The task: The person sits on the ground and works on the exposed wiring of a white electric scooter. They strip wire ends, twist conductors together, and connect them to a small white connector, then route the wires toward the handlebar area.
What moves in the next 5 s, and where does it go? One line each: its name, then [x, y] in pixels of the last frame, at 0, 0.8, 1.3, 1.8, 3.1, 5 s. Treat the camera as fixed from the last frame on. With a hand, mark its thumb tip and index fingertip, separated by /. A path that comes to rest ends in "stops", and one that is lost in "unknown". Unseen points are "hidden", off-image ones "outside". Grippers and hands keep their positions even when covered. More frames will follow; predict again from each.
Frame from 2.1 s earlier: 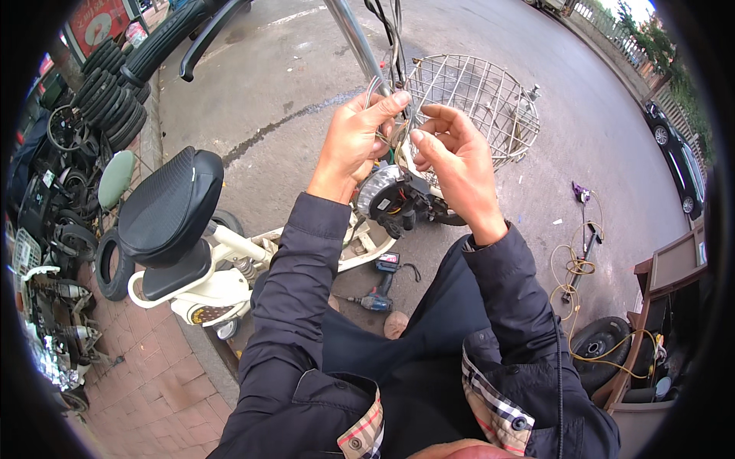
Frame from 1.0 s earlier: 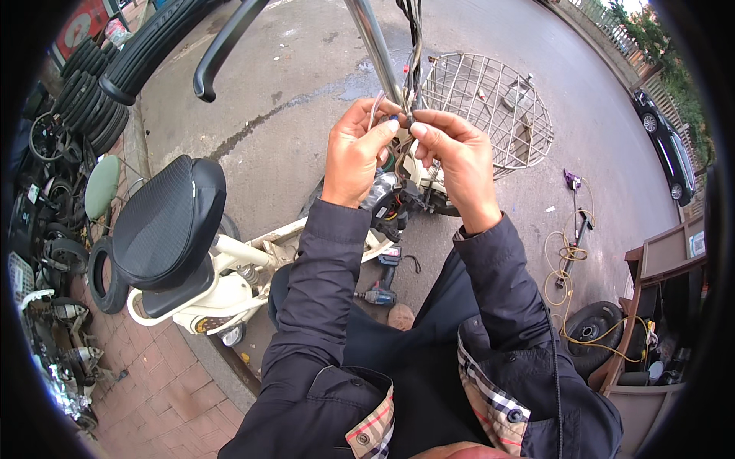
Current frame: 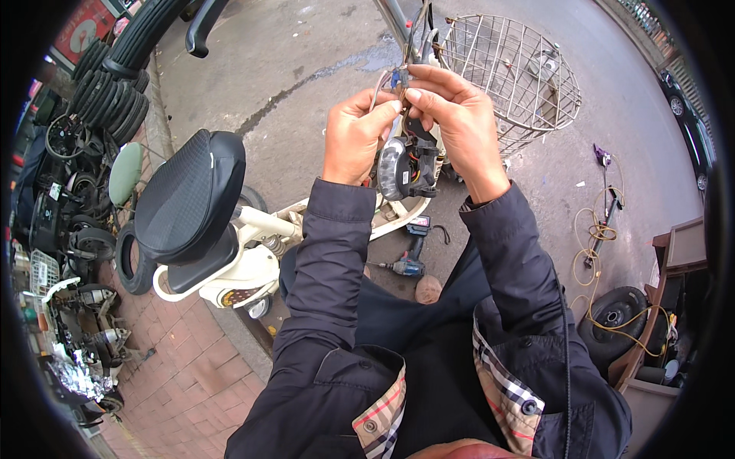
short pale grey wire: [377, 88] [363, 88] [364, 87] [368, 90] [387, 97] [299, 240]
left hand: [396, 106]/[402, 105] [387, 105]/[396, 102] [388, 105]/[396, 103] [393, 107]/[399, 104] [409, 113]/[415, 103] [315, 235]/[324, 235]
right hand: [415, 94]/[412, 72] [406, 85]/[400, 75] [410, 89]/[404, 73] [412, 80]/[409, 72] [414, 72]/[418, 71] [379, 232]/[376, 225]

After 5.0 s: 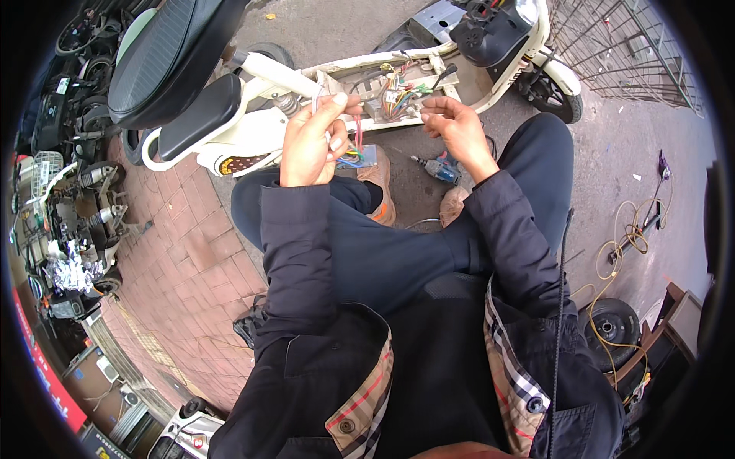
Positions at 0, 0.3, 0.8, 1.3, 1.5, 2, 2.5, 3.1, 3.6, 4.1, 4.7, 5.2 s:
short pale grey wire: [316, 100] [340, 103] [374, 107] [374, 103] [373, 103] [367, 94] [368, 91] [378, 93] [378, 94] [377, 94] [376, 95] [383, 95]
left hand: [338, 97]/[353, 100] [360, 108]/[372, 108] [386, 120]/[390, 115] [391, 112]/[392, 106] [391, 111]/[392, 106] [385, 98]/[389, 96] [385, 97]/[388, 97] [394, 97]/[397, 99] stops
right hand: [426, 117]/[424, 108] [399, 105]/[396, 92] [402, 104]/[398, 105] [403, 100]/[399, 103] [402, 99]/[399, 101] [401, 108]/[398, 109] [402, 111]/[399, 110] [404, 94]/[401, 96] [409, 97]/[404, 99] [411, 97]/[407, 94] [407, 100]/[407, 99] [406, 100]/[406, 104]

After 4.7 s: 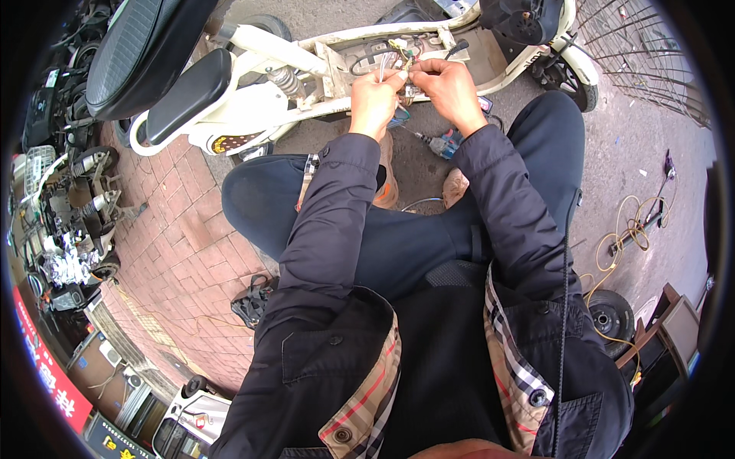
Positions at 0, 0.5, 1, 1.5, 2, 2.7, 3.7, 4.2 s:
short pale grey wire: [381, 69] [388, 70] [383, 68] [377, 68] [373, 69] [382, 74] [378, 77] [359, 73]
silver-blue controller box with leads: [399, 116] [399, 116] [399, 116] [399, 116] [399, 116] [399, 116] [399, 116] [377, 121]
left hand: [404, 73]/[406, 77] [401, 74]/[403, 79] [405, 74]/[406, 75] [398, 77]/[403, 77] [397, 73]/[397, 76] [404, 86]/[405, 83] [400, 86]/[403, 83] [372, 87]/[376, 80]

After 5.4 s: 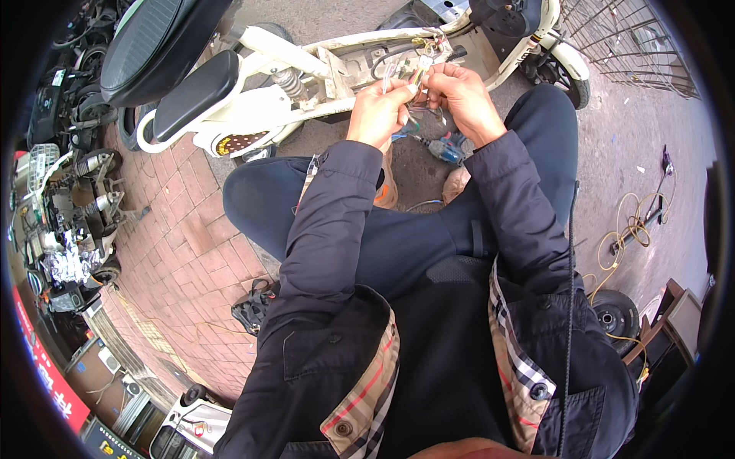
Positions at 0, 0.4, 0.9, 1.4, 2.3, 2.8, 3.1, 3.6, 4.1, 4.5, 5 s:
short pale grey wire: [387, 80] [395, 90] [404, 92] [400, 87] [346, 92] [346, 105] [370, 77] [385, 53] [387, 70] [356, 83] hidden
multicolored wiring harness with white connectors: [423, 69] [431, 81] [436, 78] [437, 76] [399, 83] [404, 92] [422, 75] [417, 46] [419, 63] [417, 67] [416, 68]
silver-blue controller box with leads: [403, 130] [417, 162] [417, 150] [419, 150] [396, 149] [402, 154] [415, 140] [414, 119] [406, 131] [391, 145] [407, 159]
left hand: [411, 88]/[414, 89] [421, 107]/[420, 104] [429, 107]/[430, 104] [429, 104]/[432, 100] [381, 94]/[389, 90] [379, 108]/[385, 105] [403, 85]/[406, 80] [409, 60]/[411, 54] [406, 82]/[405, 76] [382, 90]/[384, 84] [374, 99]/[370, 90]
right hand: [428, 78]/[428, 86] [435, 96]/[434, 101] [440, 93]/[439, 96] [444, 87]/[441, 89] [485, 73]/[477, 74] [530, 77]/[523, 76] [476, 88]/[468, 94] [431, 71]/[421, 56] [423, 90]/[415, 75] [435, 87]/[434, 88] [405, 150]/[403, 145]

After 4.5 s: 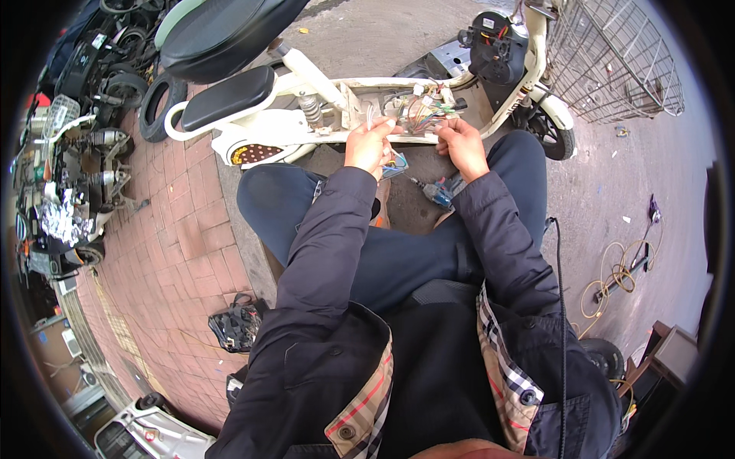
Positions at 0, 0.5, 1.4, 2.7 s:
silver-blue controller box with leads: [394, 164] [404, 181] [359, 148] hidden
left hand: [391, 124]/[393, 120] [383, 132]/[380, 124] [311, 177]/[317, 184] [107, 370]/[107, 385]
right hand: [435, 128]/[435, 130] [403, 183]/[402, 180] [446, 205]/[450, 200] [60, 285]/[52, 275]

